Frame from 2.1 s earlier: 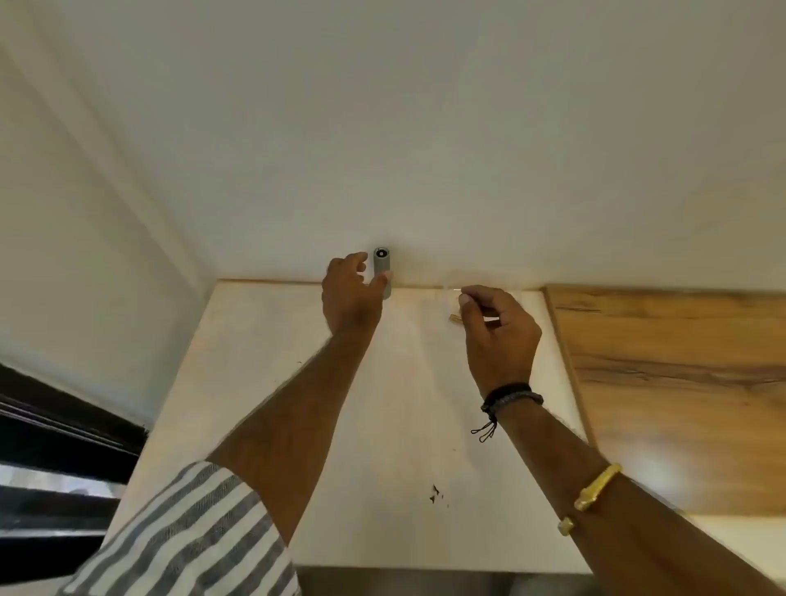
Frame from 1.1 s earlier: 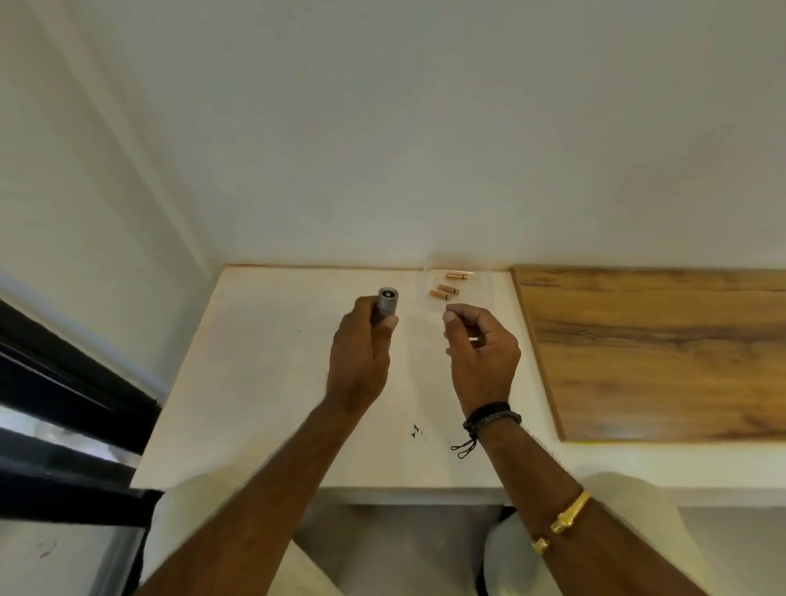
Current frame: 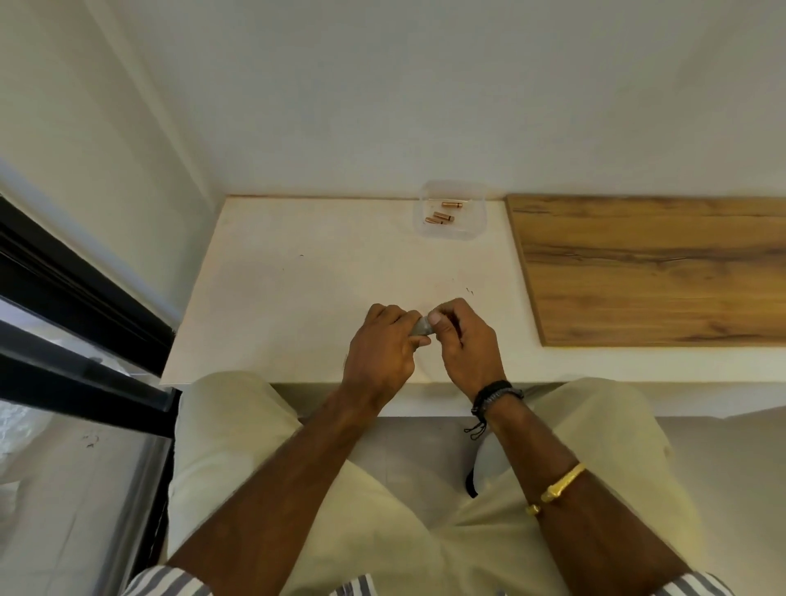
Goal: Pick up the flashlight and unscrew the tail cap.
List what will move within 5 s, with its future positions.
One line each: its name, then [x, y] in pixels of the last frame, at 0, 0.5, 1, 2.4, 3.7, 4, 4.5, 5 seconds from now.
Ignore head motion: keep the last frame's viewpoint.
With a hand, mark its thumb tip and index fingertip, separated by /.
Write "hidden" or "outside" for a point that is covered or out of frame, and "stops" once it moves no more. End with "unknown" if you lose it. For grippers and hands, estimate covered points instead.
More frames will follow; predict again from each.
gray flashlight tail cap: [430, 324] [429, 327] [427, 332] [428, 338] [423, 337] [429, 337] [431, 337] [459, 312]
left hand: [421, 332]/[416, 318] [414, 336]/[409, 319] [413, 341]/[409, 325] [410, 347]/[408, 329] [410, 343]/[409, 330] [411, 345]/[410, 329] [412, 344]/[410, 329] [406, 336]/[407, 324]
right hand: [437, 312]/[434, 320] [432, 321]/[431, 322] [433, 321]/[432, 327] [429, 348]/[428, 324] [424, 334]/[428, 313] [428, 344]/[426, 328] [428, 342]/[428, 326] [457, 319]/[463, 302]

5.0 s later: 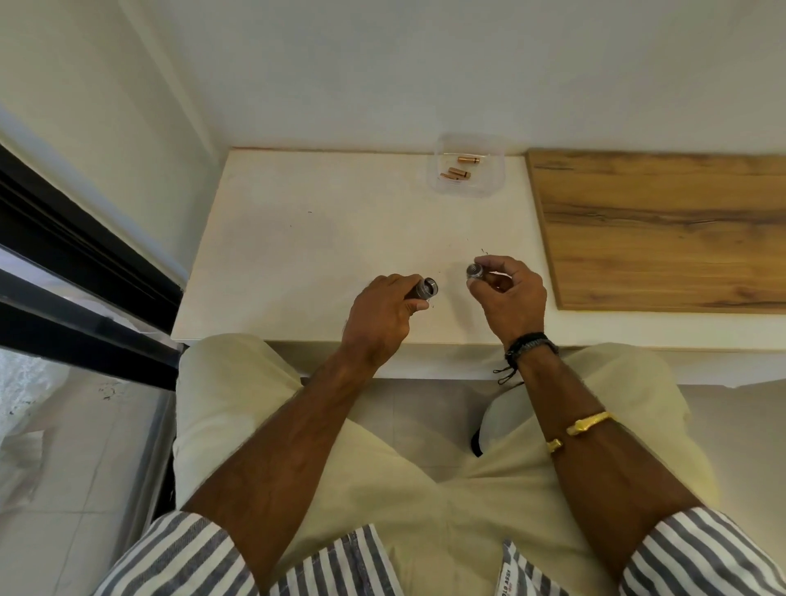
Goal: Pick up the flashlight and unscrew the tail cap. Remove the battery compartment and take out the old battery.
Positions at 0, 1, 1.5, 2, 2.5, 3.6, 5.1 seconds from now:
gray flashlight body: [418, 291] [430, 284] [436, 288] [400, 262] [389, 258] stops
black battery holder: hidden hidden hidden [459, 278] [457, 274] [428, 291] [430, 291]
silver and orange battery: hidden hidden hidden [461, 278] [458, 273] [434, 292] hidden
left hand: [419, 294]/[420, 283] [420, 300]/[430, 275] [417, 282]/[428, 276] [397, 268]/[402, 251] [393, 263]/[389, 247] [423, 293]/[423, 275] [427, 296]/[428, 280]
right hand: [472, 278]/[479, 261] [471, 274]/[469, 268] [453, 291]/[440, 289] [472, 283]/[467, 279] [471, 285]/[464, 277] [442, 294]/[438, 289] [445, 297]/[443, 292]

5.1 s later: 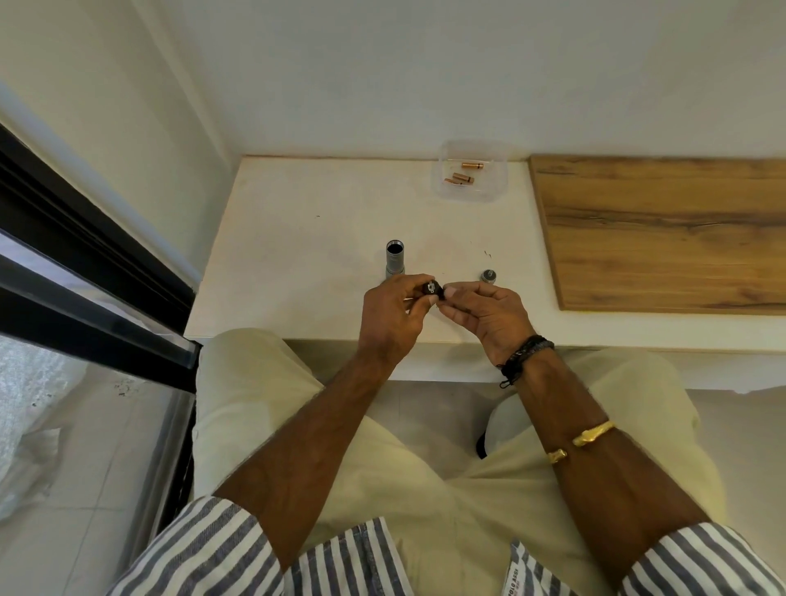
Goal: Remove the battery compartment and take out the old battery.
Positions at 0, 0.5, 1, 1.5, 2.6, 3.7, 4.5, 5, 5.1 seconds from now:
right hand: [448, 295]/[446, 291] [506, 280]/[516, 277] [505, 280]/[505, 276] [498, 282]/[504, 276] [445, 300]/[444, 296] [444, 293]/[443, 294] [515, 281]/[524, 277] [508, 284]/[511, 281] [509, 285]/[511, 281]

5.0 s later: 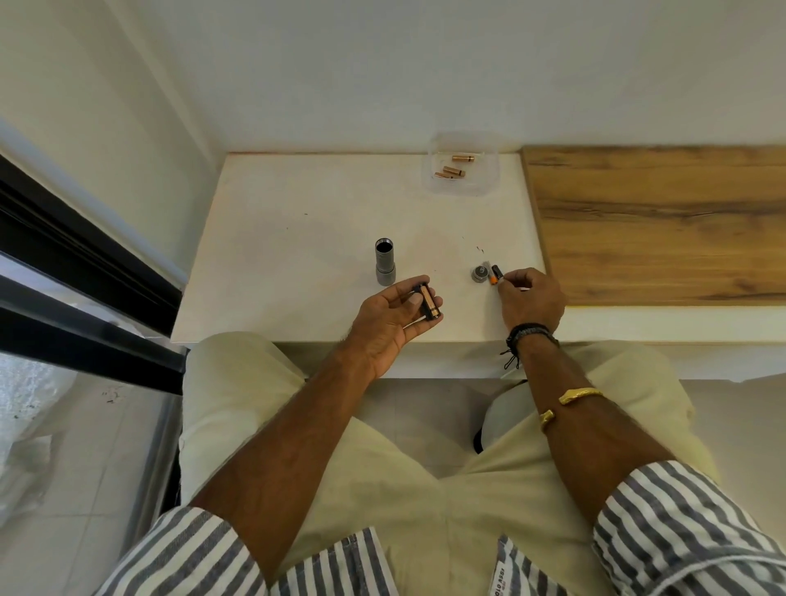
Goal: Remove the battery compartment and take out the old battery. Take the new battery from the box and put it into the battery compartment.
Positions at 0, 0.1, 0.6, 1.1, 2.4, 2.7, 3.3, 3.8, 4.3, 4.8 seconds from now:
black battery holder: [426, 301] [426, 302] [421, 305] [420, 313] [425, 295] [431, 294] [431, 287] [428, 283] stops
copper battery: [429, 300] [428, 300] [426, 304] [426, 313] [507, 263] [507, 273] stops
left hand: [418, 300]/[428, 286] [418, 301]/[427, 286] [416, 298]/[422, 289] [417, 300]/[422, 295] [416, 295]/[424, 286] [421, 295]/[429, 286] [423, 286]/[430, 277] [418, 280]/[425, 273] stops
right hand: [500, 280]/[503, 278] [501, 281]/[503, 278] [436, 305]/[433, 291] [429, 316]/[421, 302] [513, 270]/[516, 262] [511, 278]/[517, 275] [499, 256]/[496, 250] [453, 164]/[445, 160] [442, 172]/[449, 171] [455, 190]/[454, 186]

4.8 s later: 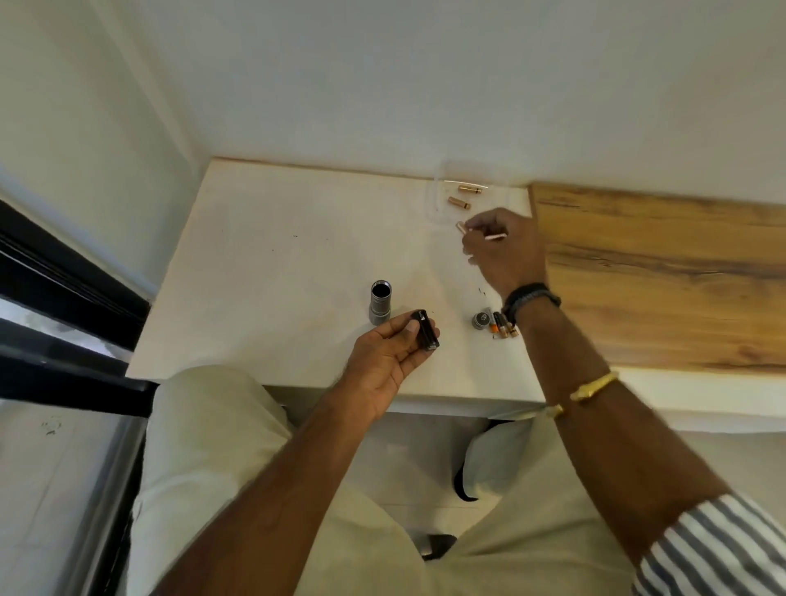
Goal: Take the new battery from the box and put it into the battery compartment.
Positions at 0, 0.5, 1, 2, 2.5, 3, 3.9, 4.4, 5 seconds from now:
black battery holder: [425, 329] [425, 343] [426, 356] [426, 341] [421, 331] [423, 331] [422, 341] [430, 357] [425, 359]
copper battery: [463, 230] [438, 341] [432, 355] [427, 343] hidden hidden hidden hidden hidden
copper battery: [458, 203] [458, 203] [458, 203] [458, 203] [458, 203] [456, 202] [457, 321] [442, 358] [432, 364]
left hand: [416, 327]/[423, 316] [417, 339]/[423, 324] [418, 351]/[424, 338] [422, 337]/[423, 324] [412, 328]/[418, 320] [414, 330]/[421, 316] [421, 343]/[423, 326] [428, 360]/[429, 340] [422, 359]/[421, 342]
right hand: [466, 234]/[465, 229] [453, 350]/[444, 336] [445, 357]/[435, 347] [470, 307]/[468, 299] [474, 202]/[468, 198] [470, 191]/[471, 193] [468, 330]/[464, 311] [448, 346]/[449, 337] [442, 353]/[435, 337]

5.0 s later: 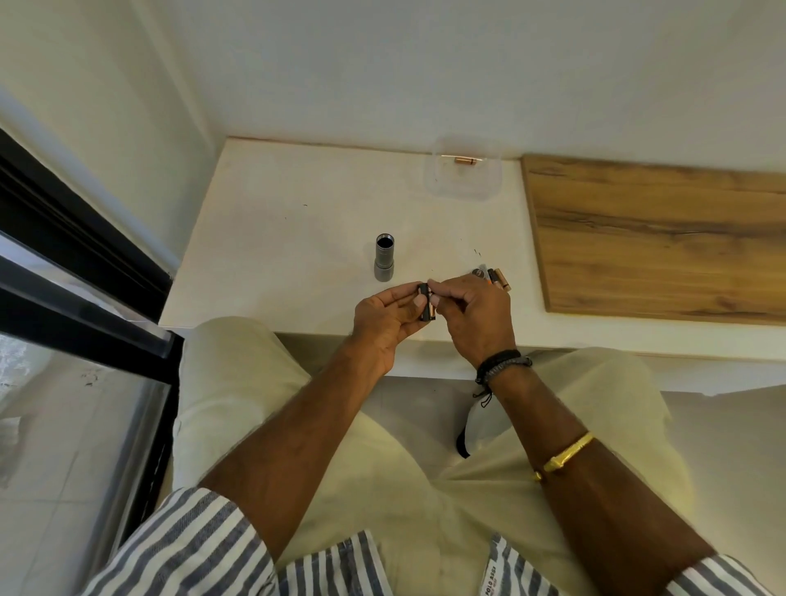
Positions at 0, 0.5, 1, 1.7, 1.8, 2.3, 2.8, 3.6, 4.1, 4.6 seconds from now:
black battery holder: [425, 302] [422, 295] [420, 284] [423, 282] [423, 281] [422, 277] [421, 284] [428, 311] [424, 311] [422, 302]
copper battery: [431, 306] [426, 294] [422, 287] [425, 283] [425, 281] [424, 277] [425, 283] hidden hidden hidden
copper battery: [464, 161] [464, 161] [464, 161] hidden hidden hidden [449, 254] [440, 302] [430, 314] [426, 303]
left hand: [422, 302]/[421, 289] [419, 296]/[422, 286] [419, 283]/[422, 278] [415, 280]/[426, 276] [416, 280]/[428, 277] [415, 276]/[426, 274] [415, 286]/[423, 275] [423, 313]/[427, 292] [421, 309]/[424, 298] [416, 303]/[413, 286]
right hand: [439, 296]/[433, 282] [433, 296]/[429, 287] [469, 220]/[467, 212] [469, 160]/[461, 154] [471, 163]/[460, 158] [465, 164]/[457, 152] [452, 255]/[457, 244] [447, 297]/[454, 287] [436, 303]/[436, 291] [420, 310]/[429, 277]

